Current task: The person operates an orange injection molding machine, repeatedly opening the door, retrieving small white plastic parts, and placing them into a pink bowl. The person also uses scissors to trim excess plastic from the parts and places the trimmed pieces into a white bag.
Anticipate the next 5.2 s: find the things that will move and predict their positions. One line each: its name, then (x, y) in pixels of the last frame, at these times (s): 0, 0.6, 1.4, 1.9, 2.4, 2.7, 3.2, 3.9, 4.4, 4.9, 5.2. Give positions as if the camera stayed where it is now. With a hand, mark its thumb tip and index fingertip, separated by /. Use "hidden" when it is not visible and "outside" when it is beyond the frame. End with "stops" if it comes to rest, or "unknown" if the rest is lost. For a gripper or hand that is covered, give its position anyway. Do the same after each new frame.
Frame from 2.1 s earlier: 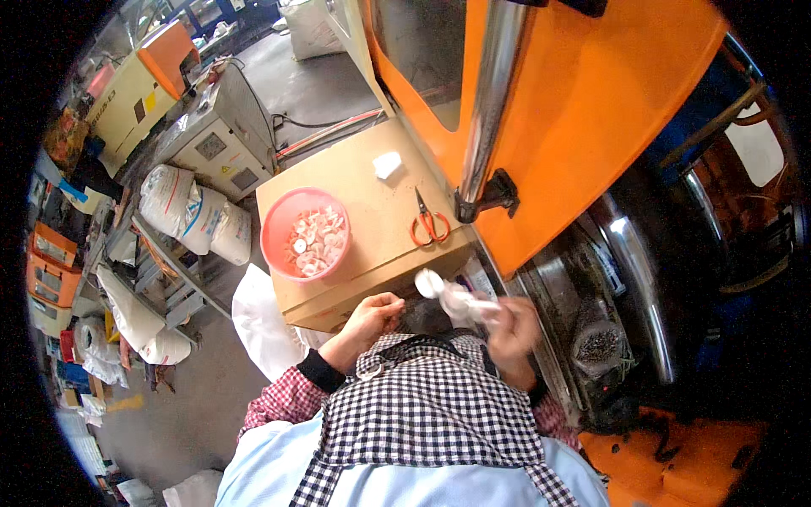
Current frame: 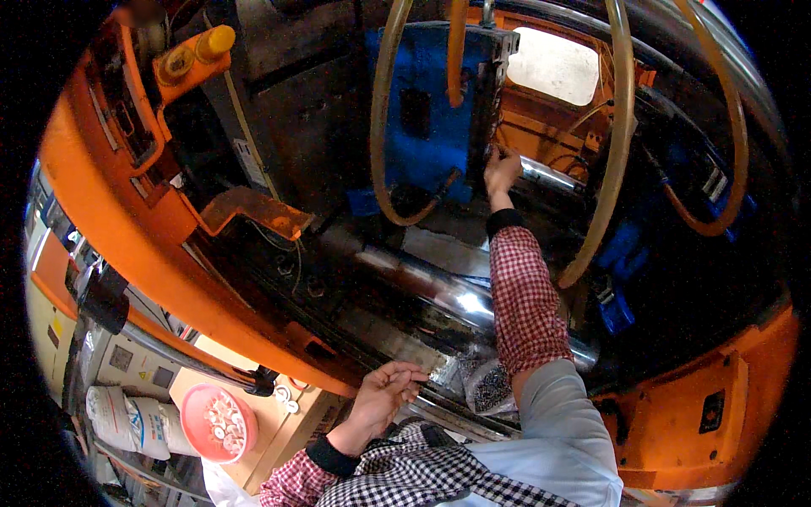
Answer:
left hand: (408, 372)/(419, 368) (409, 350)/(422, 351) (410, 322)/(421, 339) (411, 325)/(428, 333) (402, 344)/(417, 350) (415, 352)/(424, 345) (413, 314)/(428, 324) (428, 357)/(434, 338) (411, 348)/(425, 363) (403, 339)/(417, 354) (421, 337)/(434, 332)
right hand: (496, 146)/(502, 146) (485, 170)/(482, 168) (425, 335)/(424, 324) (493, 173)/(494, 169) (491, 128)/(493, 130) (502, 135)/(504, 136) (492, 194)/(489, 193) (497, 206)/(500, 198) (500, 105)/(504, 107) (493, 109)/(494, 101) (522, 131)/(523, 122)

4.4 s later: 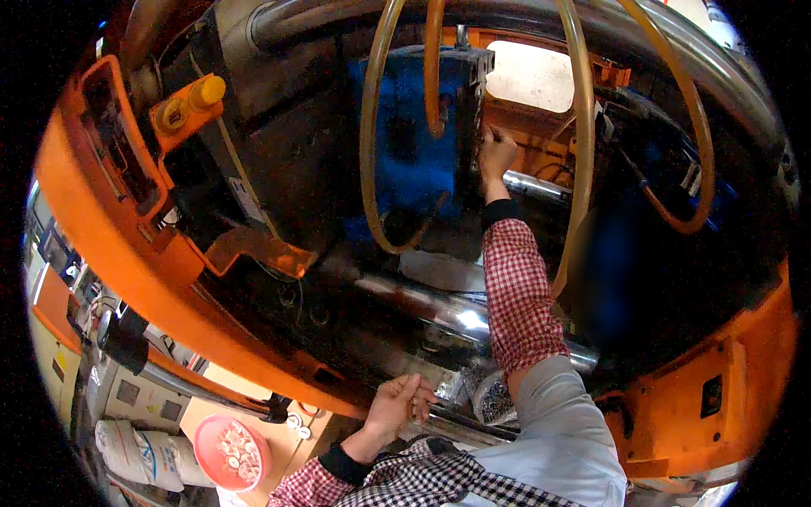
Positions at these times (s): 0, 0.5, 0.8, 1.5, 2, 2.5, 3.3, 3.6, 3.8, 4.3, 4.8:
orange sliding machine door: (146, 292) (146, 292) (146, 292) (146, 292) (146, 292) (146, 292) (146, 292) (142, 207) (178, 201) (319, 278) (466, 373)
left hand: (414, 375)/(429, 389) (405, 367)/(420, 381) (423, 364)/(435, 358) (428, 357)/(454, 361) (423, 383)/(443, 394) (416, 385)/(435, 396) (405, 433)/(410, 422) (271, 407)/(261, 396) (285, 382)/(286, 382) (430, 477)/(428, 467) outside/(602, 506)
right hand: (484, 127)/(488, 128) (478, 131)/(478, 123) (508, 150)/(508, 142) (443, 364)/(445, 356) (508, 144)/(510, 141) (494, 105)/(499, 105) (496, 121)/(495, 97) (502, 140)/(499, 123) (444, 277)/(448, 272) (434, 470)/(441, 469) (454, 472)/(458, 466)

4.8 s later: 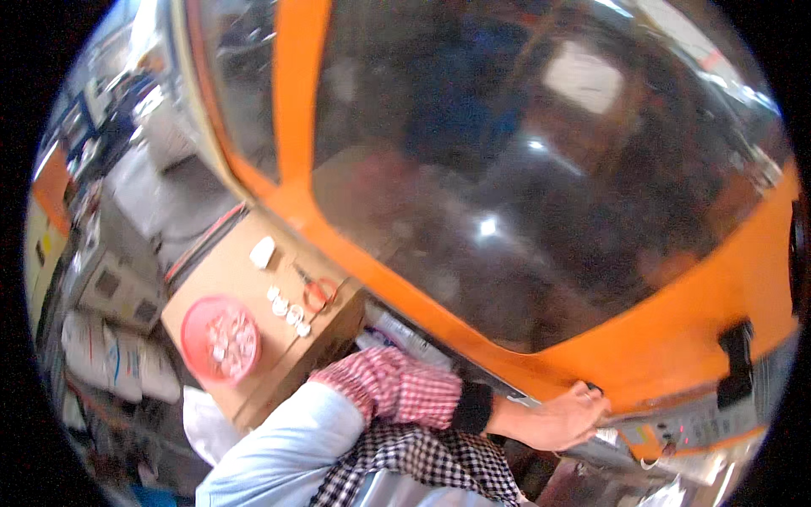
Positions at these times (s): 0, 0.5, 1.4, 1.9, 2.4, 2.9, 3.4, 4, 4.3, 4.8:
orange sliding machine door: (532, 203) (481, 222) (440, 225) stops
white plastic runner with discs: (289, 312) (289, 312) (227, 360) (202, 386) (193, 380) (187, 369) (220, 365) (194, 366) stops
white plastic disc with stem: hidden hidden hidden hidden (236, 381) (230, 333) hidden hidden hidden hidden
left hand: (589, 433)/(596, 412) (594, 448)/(611, 413) (234, 382)/(242, 373) (218, 390)/(222, 382) (209, 386)/(213, 381) (202, 370)/(205, 369) (214, 377)/(207, 367) (208, 369)/(211, 366) stops
right hand: (438, 392)/(441, 388) (394, 361)/(394, 352) (242, 325)/(239, 329) (248, 387)/(245, 388) (234, 376)/(229, 368) (227, 338)/(227, 333) (237, 346)/(236, 350) (225, 361)/(221, 362) (220, 355)/(216, 356) (222, 355)/(229, 366)

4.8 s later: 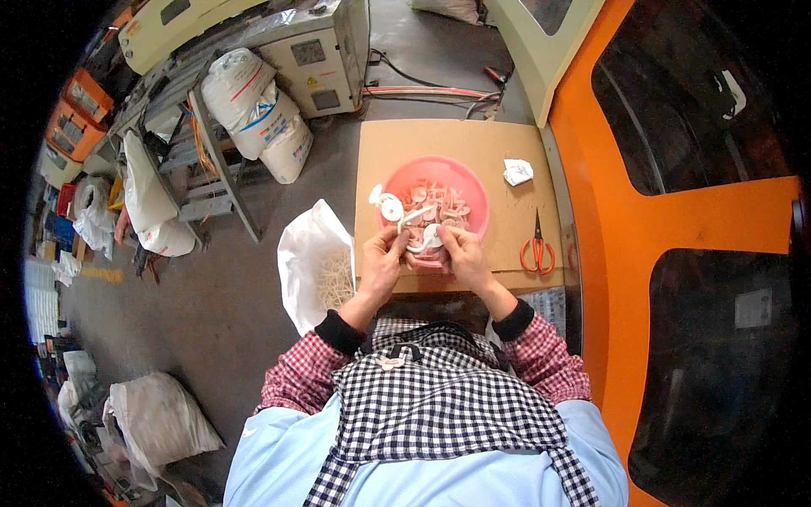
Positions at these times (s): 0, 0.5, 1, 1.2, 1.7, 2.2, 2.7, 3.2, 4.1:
white plastic runner with discs: (403, 222) (398, 209) (422, 225) (415, 240) (392, 235) (403, 235) (384, 220) (406, 225) (356, 279)
white plastic disc with stem: (432, 236) (450, 219) hidden hidden hidden hidden hidden hidden hidden
white plastic disc with stem: hidden hidden hidden hidden (422, 240) (445, 216) (441, 207) hidden hidden
white plastic disc with stem: hidden hidden hidden hidden hidden hidden hidden (428, 258) (447, 200)
left hand: (406, 234)/(412, 232) (397, 230)/(400, 223) (411, 237)/(405, 220) (411, 242)/(428, 247) (395, 228)/(406, 230) (406, 245)/(407, 241) (395, 228)/(405, 228) (409, 242)/(413, 237) (358, 296)/(358, 287)
right hand: (437, 233)/(430, 245) (446, 207)/(447, 218) (449, 215)/(436, 199) (436, 234)/(422, 218) (435, 245)/(427, 224) (454, 207)/(452, 215) (447, 203)/(448, 196) (435, 253)/(430, 248) (449, 199)/(450, 203)

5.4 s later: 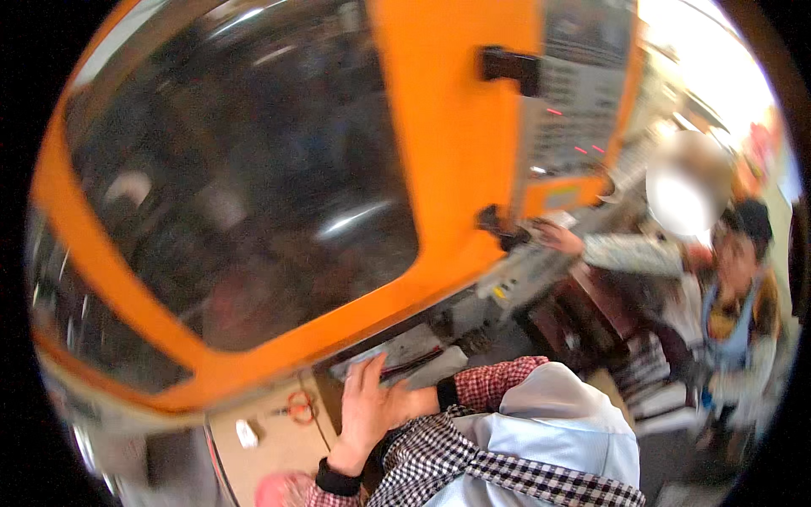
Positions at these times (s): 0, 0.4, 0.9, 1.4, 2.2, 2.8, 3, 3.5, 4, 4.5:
orange sliding machine door: (272, 177) (341, 191) (391, 175) (307, 204) (144, 374) (148, 451) stops
handful of small metal pins: hidden hidden hidden hidden hidden hidden (383, 326) (374, 315) (366, 319) hidden
left hand: (398, 389)/(381, 359) (517, 248)/(494, 210) (531, 229)/(525, 218) (463, 266)/(455, 258) (245, 404)/(244, 407) (338, 375)/(323, 373) (356, 317)/(375, 314) (355, 309)/(367, 301) (352, 315)/(362, 304) (345, 342)/(350, 336)
right hand: (372, 430)/(367, 423) (398, 398)/(409, 391) (470, 332)/(481, 332) (441, 355)/(452, 350) (402, 281)/(391, 280) (395, 294)/(389, 297) (389, 295)/(382, 294) (382, 297)/(370, 297) (391, 295)/(381, 294) (301, 234)/(298, 231)

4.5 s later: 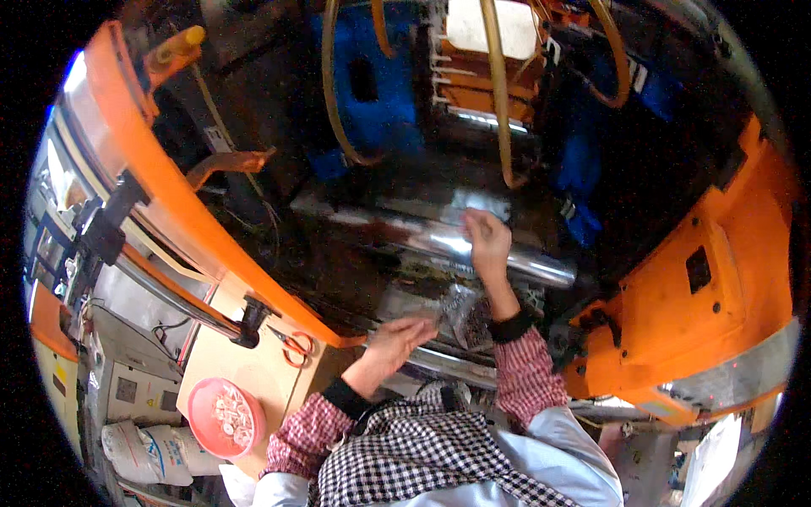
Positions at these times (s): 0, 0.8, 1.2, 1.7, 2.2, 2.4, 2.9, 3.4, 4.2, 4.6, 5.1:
white plastic runner with discs: (442, 79) (458, 86) (350, 385) (270, 382) (277, 376) stops
handful of small metal pins: hidden hidden (337, 440) (336, 418) (336, 392) (380, 359) (389, 350) (393, 341) (383, 348) (377, 314) (394, 279)
left hand: (421, 325)/(429, 322) (348, 384)/(359, 390) (328, 426)/(339, 428) (299, 431)/(308, 431) (332, 374)/(342, 388) (373, 336)/(387, 345) (385, 326)/(398, 329) (388, 320)/(400, 321) (380, 328)/(390, 332) (375, 292)/(384, 293) (385, 251)/(398, 257)
right hand: (470, 218)/(470, 212) (487, 82)/(492, 85) (368, 362)/(370, 357) (272, 367)/(271, 362) (343, 384)/(343, 379) (397, 331)/(396, 327) (453, 105)/(456, 106) (446, 105)/(453, 106) (440, 112)/(439, 104) (414, 160)/(414, 156) (403, 250)/(405, 243)

